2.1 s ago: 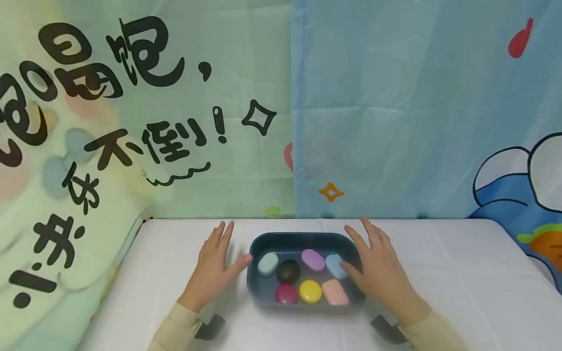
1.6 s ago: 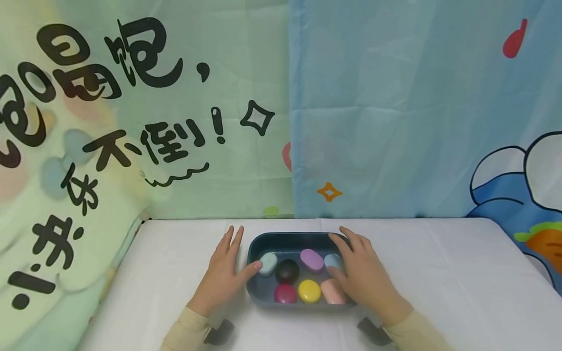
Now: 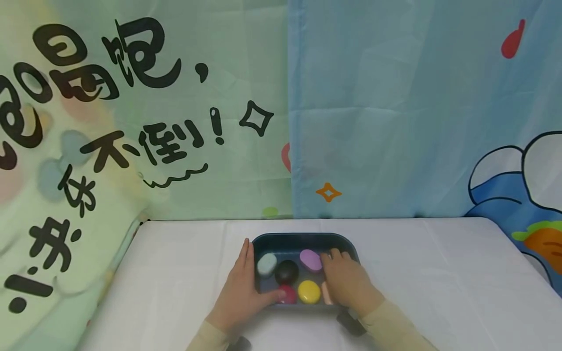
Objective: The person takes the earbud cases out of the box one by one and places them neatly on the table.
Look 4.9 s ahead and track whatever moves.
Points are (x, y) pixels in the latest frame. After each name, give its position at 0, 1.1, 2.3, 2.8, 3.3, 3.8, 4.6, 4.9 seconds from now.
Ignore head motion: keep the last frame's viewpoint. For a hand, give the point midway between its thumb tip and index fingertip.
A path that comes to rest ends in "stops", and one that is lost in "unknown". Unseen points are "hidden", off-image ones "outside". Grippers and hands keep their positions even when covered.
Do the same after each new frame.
light blue oval earbud case: hidden hidden (333, 257) (350, 248) (362, 244) (368, 243) (370, 249) (370, 250)
right hand: (341, 262) (341, 258) (345, 247) (359, 238) (371, 233) (378, 233) (379, 239) (379, 239)

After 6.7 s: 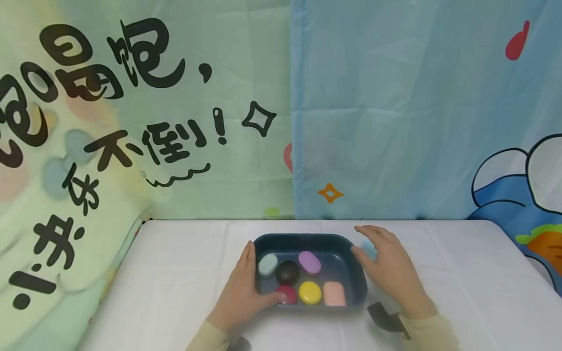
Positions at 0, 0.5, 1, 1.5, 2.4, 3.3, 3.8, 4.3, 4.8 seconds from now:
purple oval earbud case: (310, 262) (310, 262) (310, 262) (305, 262) hidden (317, 258) (334, 251) (350, 247) (366, 244)
right hand: (367, 234) (346, 241) (326, 248) (318, 257) (316, 257) (330, 248) (347, 241) (363, 238) (378, 236)

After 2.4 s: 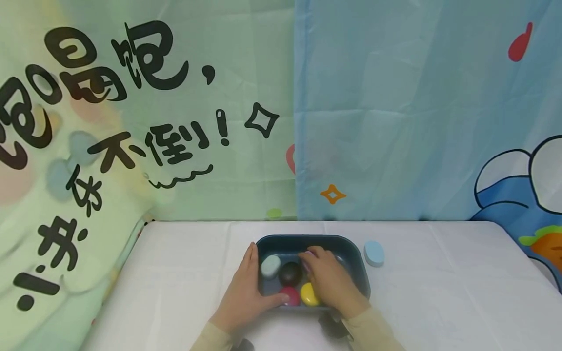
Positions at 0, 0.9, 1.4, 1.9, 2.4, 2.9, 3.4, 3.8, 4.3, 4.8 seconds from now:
purple oval earbud case: hidden (320, 259) (337, 252) (353, 248) (369, 245) (382, 246) (387, 247) stops
right hand: (319, 258) (333, 249) (350, 243) (366, 240) (381, 238) (392, 237) (396, 239) stops

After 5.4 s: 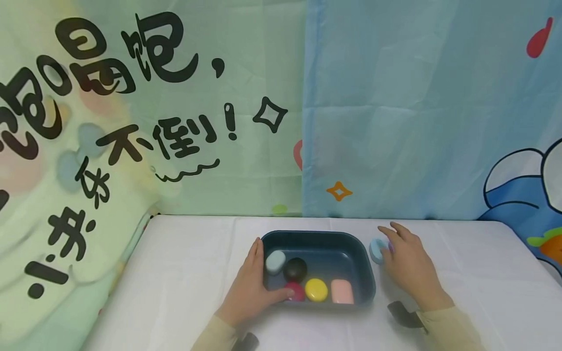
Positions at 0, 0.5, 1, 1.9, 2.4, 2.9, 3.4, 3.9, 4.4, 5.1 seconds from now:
right hand: (393, 234) (372, 234) (346, 237) (311, 244) (298, 250) (289, 253) (288, 257) (288, 260) (289, 258) (297, 251)

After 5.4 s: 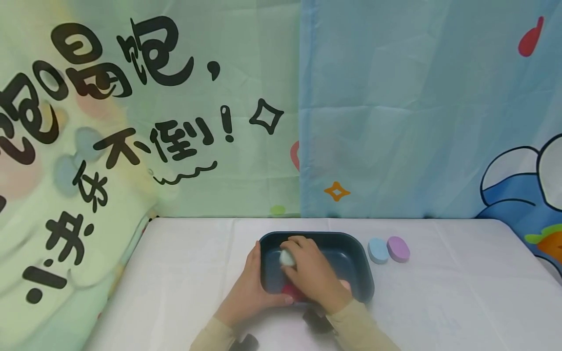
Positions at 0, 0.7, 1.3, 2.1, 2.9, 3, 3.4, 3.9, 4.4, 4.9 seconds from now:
mint green earbud case: (287, 258) (304, 255) (320, 252) (342, 249) (373, 246) (376, 247) (391, 248) (407, 247) (414, 245) (417, 248)
right hand: (300, 250) (316, 247) (332, 243) (353, 242) (383, 238) (387, 239) (401, 240) (413, 240) (420, 239) (421, 243)

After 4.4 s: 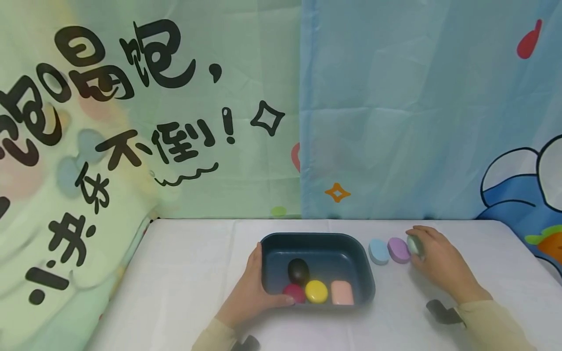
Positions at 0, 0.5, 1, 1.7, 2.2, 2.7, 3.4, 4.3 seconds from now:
right hand: (420, 240) (422, 243) (420, 245) (416, 242) (397, 236) (377, 240) (341, 249) (311, 261)

